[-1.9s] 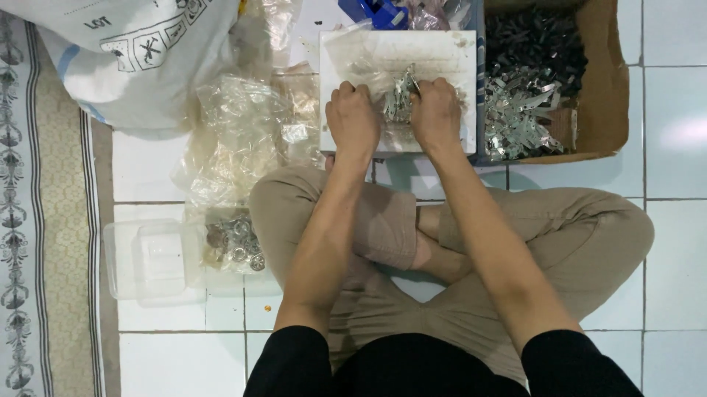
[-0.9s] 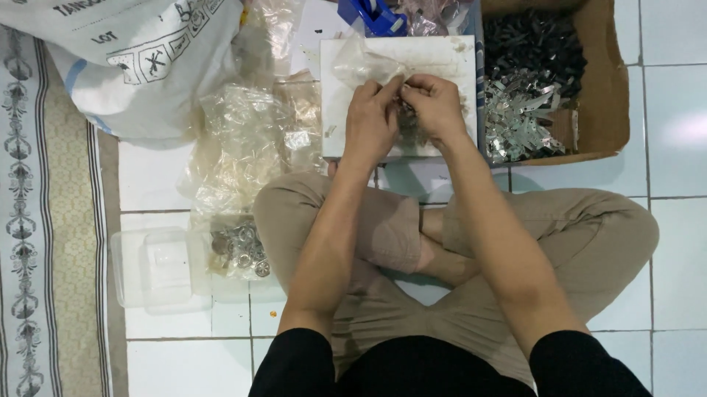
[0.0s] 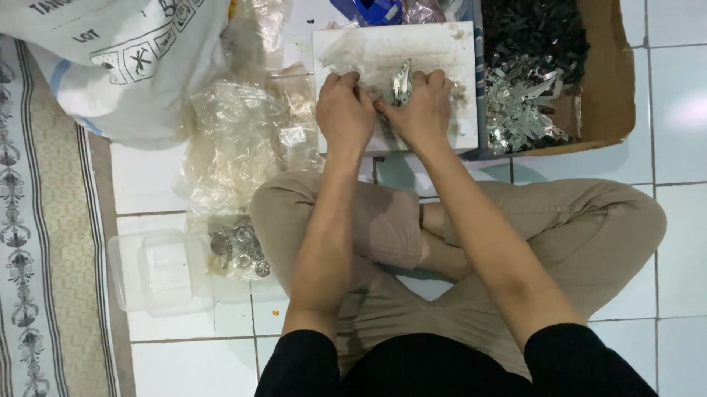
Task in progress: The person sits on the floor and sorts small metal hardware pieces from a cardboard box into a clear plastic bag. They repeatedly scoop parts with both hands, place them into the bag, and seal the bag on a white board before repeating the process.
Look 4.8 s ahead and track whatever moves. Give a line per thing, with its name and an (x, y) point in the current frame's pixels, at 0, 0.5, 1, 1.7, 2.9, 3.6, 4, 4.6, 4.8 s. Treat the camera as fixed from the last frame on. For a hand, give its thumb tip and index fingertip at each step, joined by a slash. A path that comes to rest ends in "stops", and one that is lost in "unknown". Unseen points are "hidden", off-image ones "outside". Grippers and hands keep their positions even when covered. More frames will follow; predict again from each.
small pile of silver metal pieces: (401, 88) (397, 88) (397, 87) (404, 98) (389, 104) (390, 98) (384, 103) (397, 94) (393, 100)
left hand: (354, 92)/(358, 76) (359, 91)/(362, 83) (368, 94)/(365, 88) (365, 83)/(368, 73) (374, 86)/(382, 72) (360, 81)/(362, 68) (361, 80)/(364, 68) (361, 81)/(363, 69) (368, 82)/(371, 70)
right hand: (378, 100)/(416, 77) (396, 100)/(406, 81) (401, 104)/(411, 83) (421, 98)/(423, 93) (383, 88)/(381, 66) (382, 101)/(394, 87) (403, 96)/(397, 92) (425, 77)/(417, 62) (402, 92)/(396, 83)

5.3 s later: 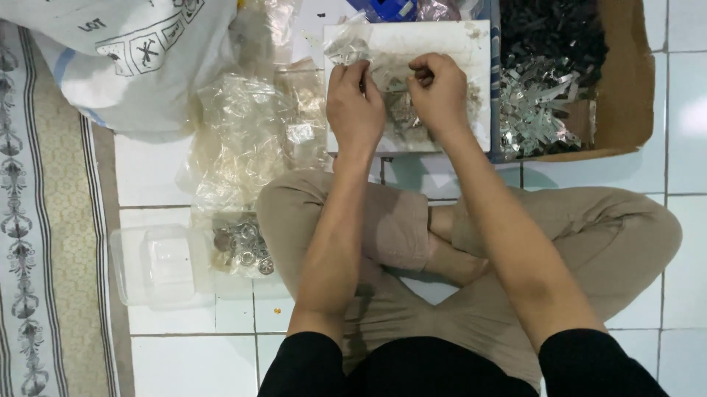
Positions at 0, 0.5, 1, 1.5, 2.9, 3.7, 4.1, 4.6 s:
left hand: (364, 76)/(368, 62) (368, 78)/(371, 64) (379, 86)/(384, 79) (381, 90)/(387, 83) (378, 79)/(382, 75) (378, 79)/(382, 74) (382, 84)/(385, 76) (378, 79)/(379, 67)
right hand: (413, 78)/(410, 67) (398, 97)/(395, 85) (417, 126)/(419, 90) (420, 118)/(426, 103) (416, 117)/(417, 93) (436, 101)/(425, 97) (398, 98)/(405, 83) (410, 112)/(414, 95)

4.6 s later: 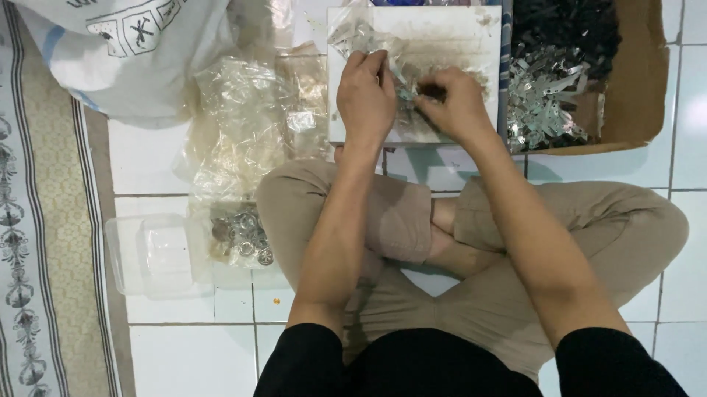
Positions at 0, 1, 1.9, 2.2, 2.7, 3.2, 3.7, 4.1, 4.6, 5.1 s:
small clear plastic bag: (357, 32) (355, 34) (360, 32) (383, 32) (418, 28) (423, 61) (429, 73) (432, 79) (422, 75) (424, 76)
left hand: (382, 64)/(384, 51) (383, 65)/(385, 56) (386, 63)/(388, 49) (399, 67)/(383, 41) (396, 7)/outside (412, 106)/(410, 92) (416, 76)/(423, 37) (410, 103)/(415, 69) (413, 122)/(416, 112) (407, 139)/(418, 111)
right hand: (415, 99)/(419, 82) (384, 141)/(402, 107) (401, 59)/(403, 41) (421, 43)/(407, 34) (436, 20)/(462, 21) (442, 109)/(436, 94) (449, 131)/(446, 127) (453, 141)/(460, 115) (437, 127)/(440, 120) (448, 133)/(432, 114)

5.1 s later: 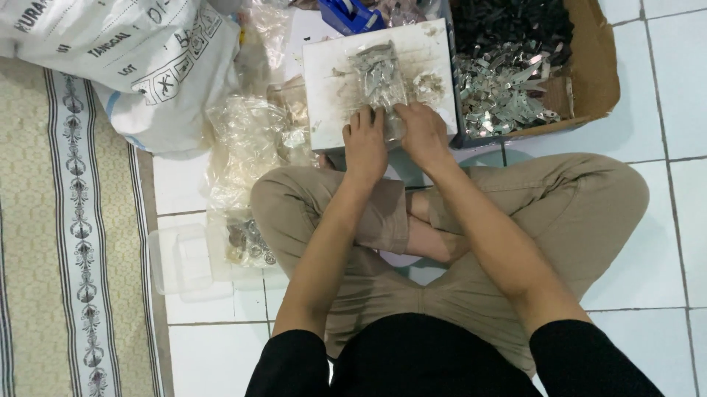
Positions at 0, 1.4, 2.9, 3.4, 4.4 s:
left hand: (375, 135)/(381, 110) (373, 137)/(375, 132) (396, 114)/(389, 92) (415, 121)/(399, 85) (402, 118)/(402, 90)
right hand: (410, 125)/(393, 111) (402, 134)/(405, 124) (401, 91)/(411, 99) outside (364, 8)/outside

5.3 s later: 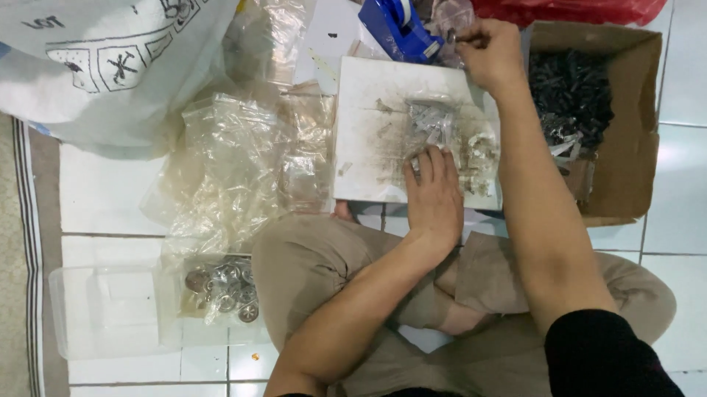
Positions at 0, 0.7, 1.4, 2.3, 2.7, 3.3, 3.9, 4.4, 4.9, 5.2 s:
small clear plastic bag: (431, 127) (425, 115) (428, 119) (446, 134) (451, 152) (435, 147) (420, 142) (429, 140) (427, 140) (433, 136)
strip of clear tape: (455, 42) (439, 133) (430, 146) hidden hidden hidden hidden hidden hidden hidden
left hand: (453, 187)/(444, 148) (460, 197)/(440, 157) (448, 189)/(439, 156) (411, 138)/(423, 144) (461, 151)/(418, 138) (426, 173)/(428, 132) (426, 165)/(410, 130) (410, 147)/(386, 133) (400, 144)/(399, 134) (413, 168)/(380, 139)
right hand: (457, 44)/(458, 39) (437, 139)/(444, 123) (433, 150)/(489, 127) (491, 141)/(500, 148) (480, 144)/(488, 135) (467, 172)/(464, 146) (432, 192)/(442, 148) (488, 153)/(491, 140) (476, 145)/(472, 140) (459, 148)/(464, 134)

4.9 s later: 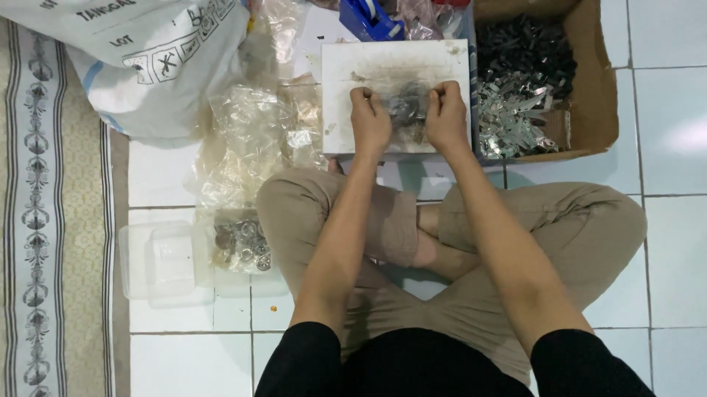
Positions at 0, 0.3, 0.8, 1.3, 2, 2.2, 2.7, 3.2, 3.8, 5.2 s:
small clear plastic bag: (407, 106) (406, 96) (251, 199) (253, 239) (227, 243) (237, 241) stops
left hand: (371, 98)/(370, 91) (375, 106)/(351, 92) (211, 233)/(181, 228) (229, 272)/(206, 255) (249, 246)/(250, 228) (282, 226)/(264, 201) (504, 158)/(505, 142) (498, 134)/(513, 121) (521, 108)/(531, 101) (545, 95)/(546, 95)
right hand: (437, 93)/(435, 90) (419, 94)/(423, 82) (239, 190)/(225, 176) (223, 236)/(201, 234) (261, 261)/(255, 247) (310, 254)/(294, 224) (577, 129)/(576, 113) (541, 140)/(544, 126) (553, 138)/(553, 133) (560, 102)/(559, 105)

